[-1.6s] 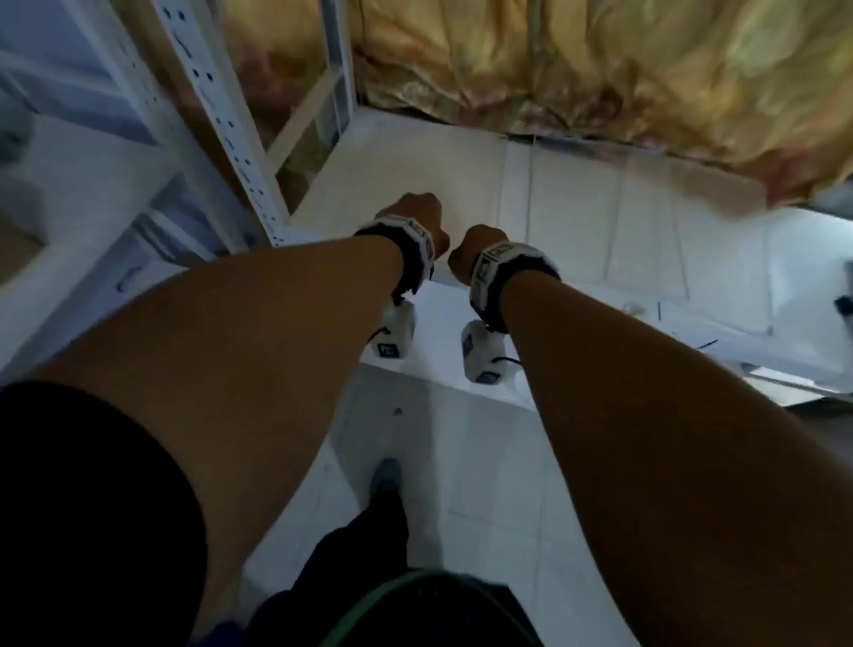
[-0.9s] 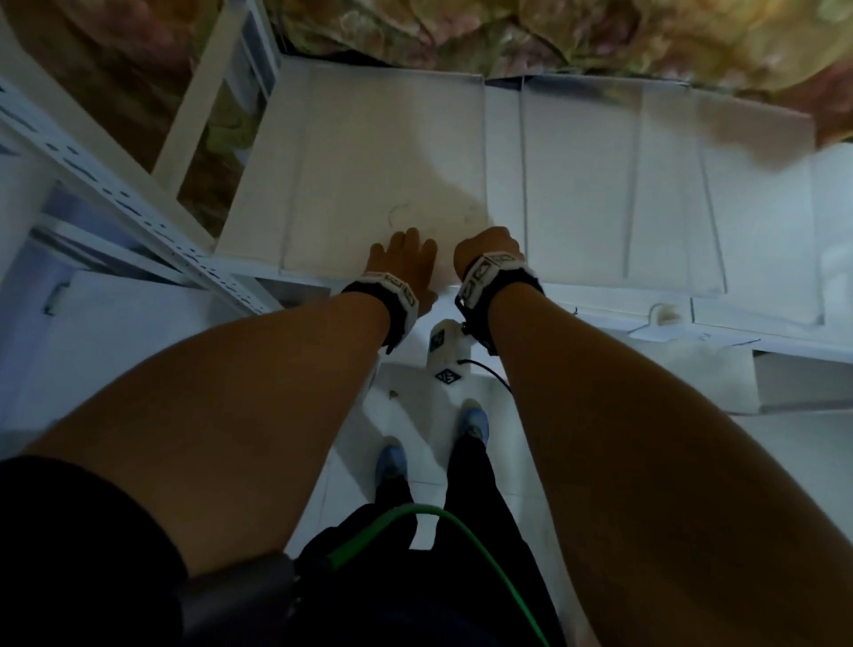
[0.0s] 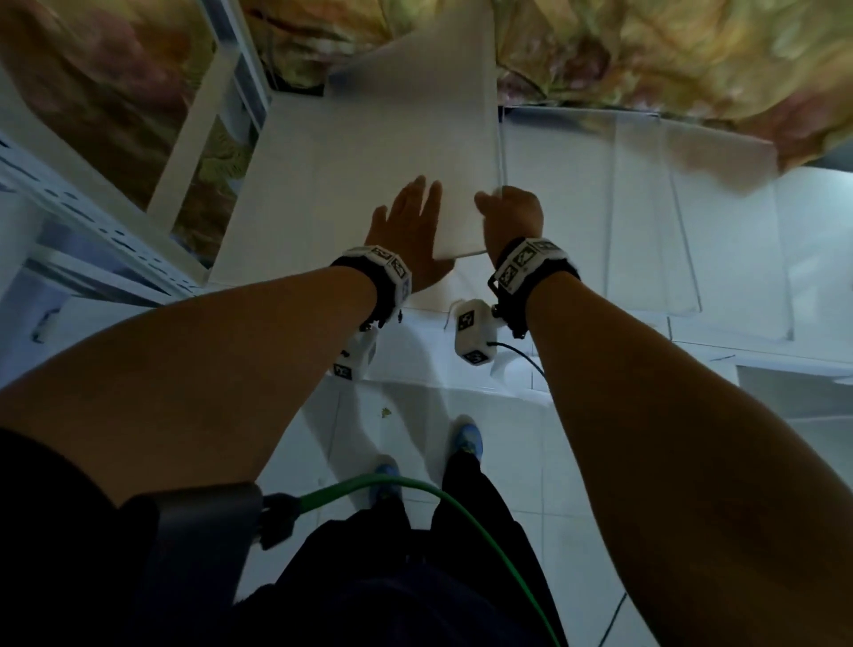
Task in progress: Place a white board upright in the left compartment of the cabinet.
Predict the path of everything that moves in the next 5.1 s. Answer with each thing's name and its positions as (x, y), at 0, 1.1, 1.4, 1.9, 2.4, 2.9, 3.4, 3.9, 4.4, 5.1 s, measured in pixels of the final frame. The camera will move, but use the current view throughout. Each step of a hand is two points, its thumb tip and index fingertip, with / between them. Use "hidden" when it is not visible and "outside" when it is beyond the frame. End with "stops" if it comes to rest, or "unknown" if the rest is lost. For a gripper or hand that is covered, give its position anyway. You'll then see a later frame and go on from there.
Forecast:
translucent white board: (411, 144) (612, 111) (611, 124) (643, 177) (650, 176) (648, 167) (652, 164) (662, 165) (656, 147) (643, 132)
left hand: (448, 259)/(430, 185) (450, 273)/(456, 271) (463, 332)/(468, 250) (473, 329)/(458, 244) (480, 320)/(460, 244) (481, 320)/(462, 244) (481, 319)/(462, 243) (481, 322)/(456, 237) (485, 324)/(473, 237) (480, 323)/(479, 243)
right hand: (476, 196)/(478, 216) (476, 280)/(484, 293) (488, 288)/(494, 300) (472, 298)/(473, 317) (476, 295)/(475, 311) (483, 292)/(486, 317) (486, 292)/(488, 317) (488, 297)/(490, 320) (487, 300)/(484, 318) (476, 291)/(470, 316)

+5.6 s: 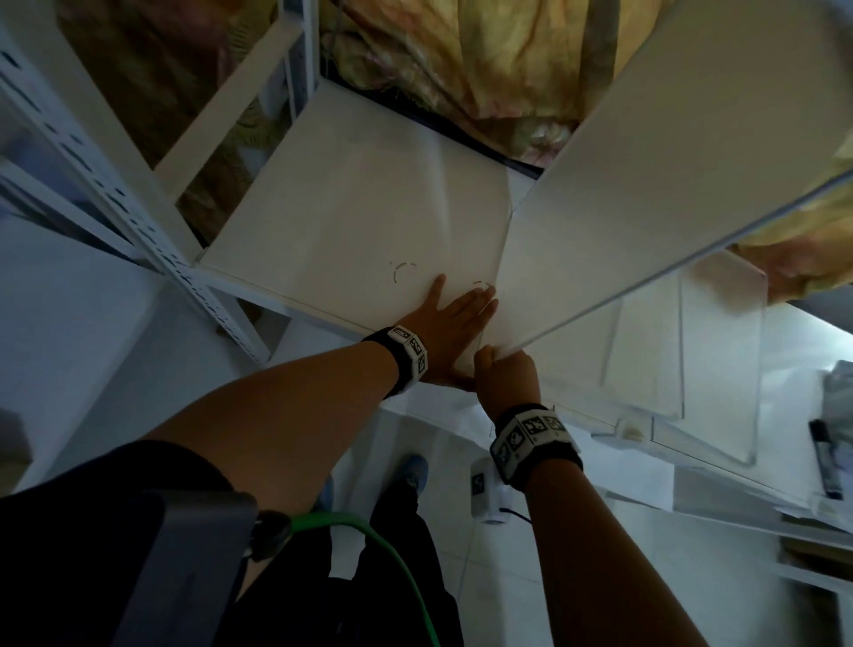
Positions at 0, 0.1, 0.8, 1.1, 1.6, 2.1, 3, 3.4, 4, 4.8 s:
translucent white board: (666, 167) (678, 185) (699, 179) (680, 188) (672, 192) (661, 200) (621, 202) (594, 210) (573, 223) (524, 285)
left hand: (489, 382)/(491, 297) (489, 384)/(492, 302) (490, 385)/(498, 310) (487, 385)/(494, 311) (484, 382)/(485, 315) (482, 376)/(487, 319) (476, 383)/(484, 315) (481, 367)/(484, 314) (478, 368)/(482, 314) (466, 379)/(477, 322)
right hand: (484, 346)/(485, 368) (486, 352)/(484, 376) (485, 351)/(482, 362) (468, 420)/(480, 396) (475, 359)/(481, 370) (480, 360)/(479, 373) (480, 365)/(481, 389) (482, 359)/(472, 383) (477, 362)/(476, 389) (474, 353)/(473, 379)

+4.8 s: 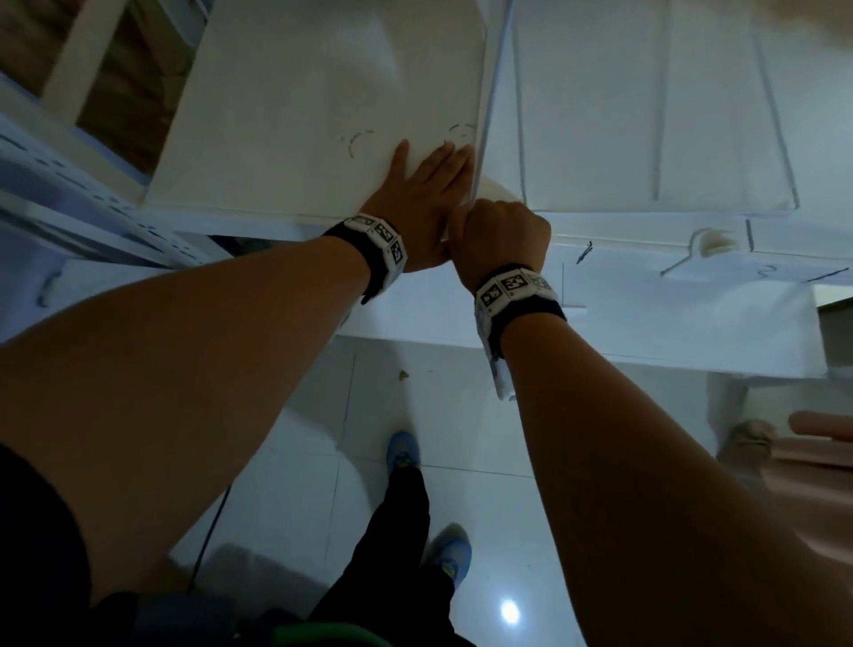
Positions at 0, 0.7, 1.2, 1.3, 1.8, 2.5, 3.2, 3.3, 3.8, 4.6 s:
translucent white board: (493, 73) (487, 75) (491, 74) (489, 77) (494, 52) outside outside outside outside outside
left hand: (465, 237)/(468, 173) (463, 233)/(461, 178) (465, 229)/(455, 181) (466, 228)/(457, 177) (470, 232)/(466, 167) (469, 223)/(464, 156) (456, 239)/(457, 264) (461, 240)/(463, 265) (453, 218)/(469, 239) (444, 226)/(455, 238)
right hand: (463, 199)/(474, 234) (470, 198)/(474, 224) (471, 204)/(475, 229) (472, 197)/(473, 223) (469, 196)/(474, 214) (468, 211)/(467, 229) (478, 228)/(467, 254) (481, 230)/(468, 249) (486, 231)/(471, 245) (474, 229)/(459, 240)

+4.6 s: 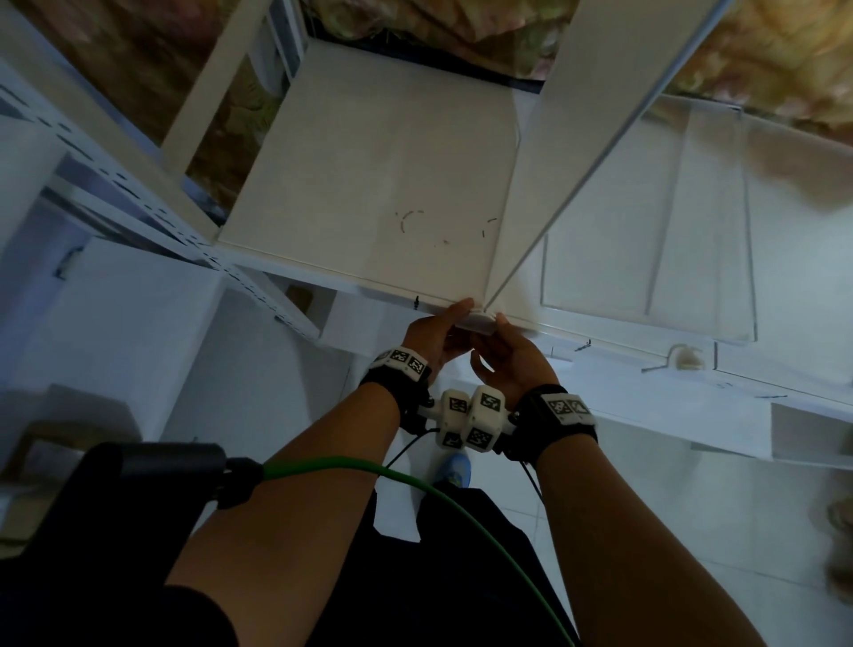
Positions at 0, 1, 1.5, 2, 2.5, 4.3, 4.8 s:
translucent white board: (580, 120) (528, 115) (527, 115) (520, 78) (504, 71) hidden (497, 76)
left hand: (470, 305)/(477, 316) (430, 295)/(438, 303) (425, 293)/(432, 303) (417, 282)/(411, 313) (401, 157)/(423, 170) unknown
right hand: (495, 316)/(480, 320) (455, 307)/(443, 312) (449, 306)/(436, 311) (443, 299)/(436, 325) (505, 211)/(488, 208) unknown

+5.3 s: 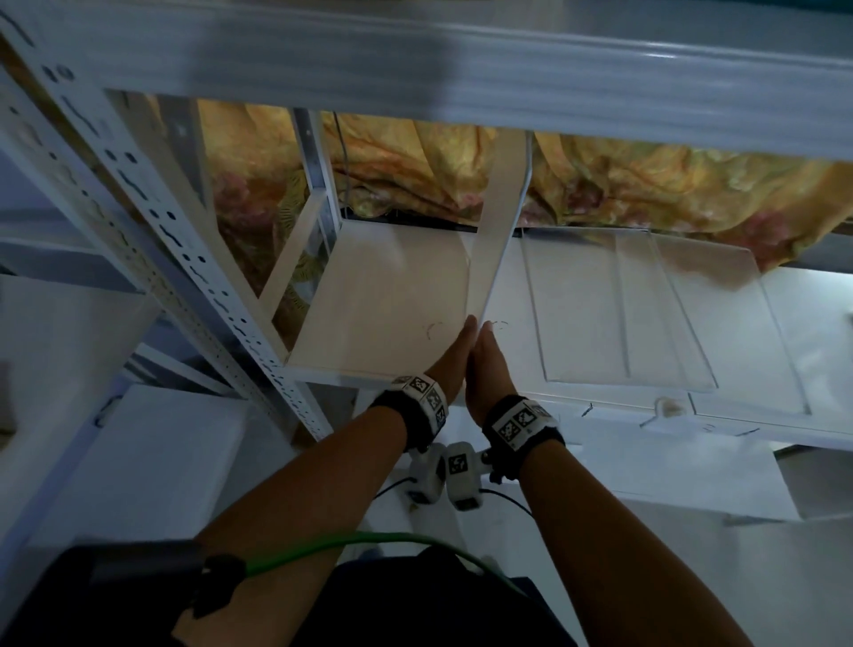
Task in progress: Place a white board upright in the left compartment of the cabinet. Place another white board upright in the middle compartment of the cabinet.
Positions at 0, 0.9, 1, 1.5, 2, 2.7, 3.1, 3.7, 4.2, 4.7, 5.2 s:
translucent white board: (606, 307) (606, 307) (606, 307) (606, 307) (606, 307) (608, 298) (599, 303) (648, 303) (782, 268) (791, 278) outside
left hand: (477, 318)/(479, 327) (444, 314)/(446, 324) (446, 315)/(449, 324) (593, 481)/(553, 449) (646, 449)/(600, 427) (601, 352)/(545, 340) (576, 347)/(520, 347) (574, 314)/(543, 343) (622, 323)/(582, 305) (698, 428)/(668, 362) (704, 419)/(649, 357)
right hand: (483, 319)/(460, 328) (511, 338)/(501, 346) (513, 341)/(502, 347) (653, 509)/(616, 474) (726, 480)/(679, 463) (715, 367)/(709, 363) (702, 362)/(702, 359) (734, 375)/(743, 381) (755, 387)/(736, 387) (727, 360)/(698, 375) (734, 370)/(698, 404)

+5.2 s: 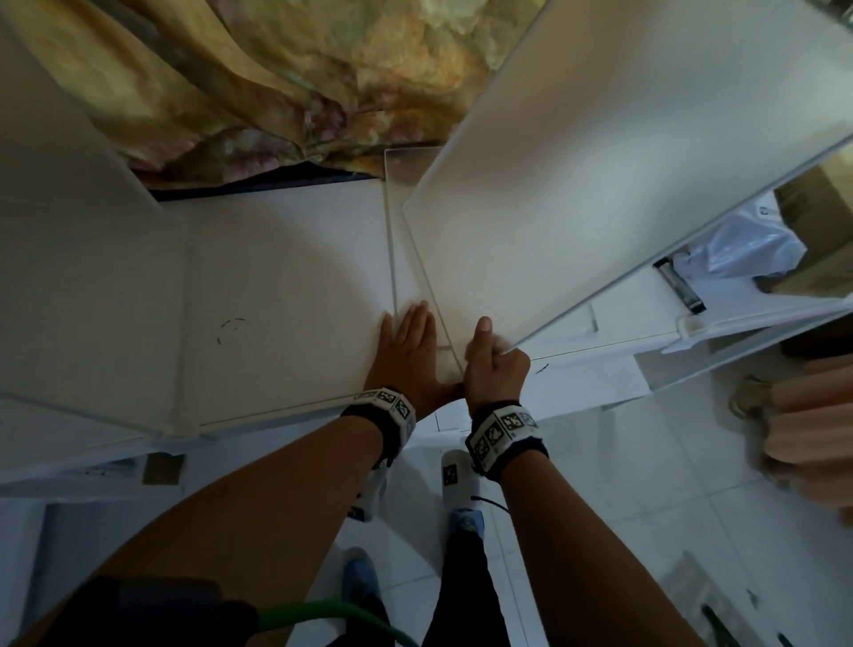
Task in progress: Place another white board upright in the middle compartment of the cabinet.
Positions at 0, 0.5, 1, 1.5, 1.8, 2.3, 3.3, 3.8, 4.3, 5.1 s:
translucent white board: (620, 147) (607, 194) (602, 210) (586, 213) (587, 207) (611, 187) (548, 150) (528, 134) (518, 132) (458, 154)
left hand: (479, 380)/(429, 311) (469, 378)/(439, 311) (460, 373)/(444, 313) (469, 376)/(453, 313) (470, 378)/(455, 317) (466, 371)/(438, 303) (455, 378)/(453, 323) (458, 384)/(453, 323) (463, 385)/(448, 319) (481, 380)/(425, 315)
right hand: (489, 316)/(472, 362) (488, 328)/(463, 349) (470, 335)/(465, 343) (486, 336)/(468, 351) (484, 337)/(472, 345) (476, 334)/(468, 345) (464, 331)/(460, 341) (458, 332)/(457, 358) (459, 333)/(459, 364) (478, 371)/(469, 366)

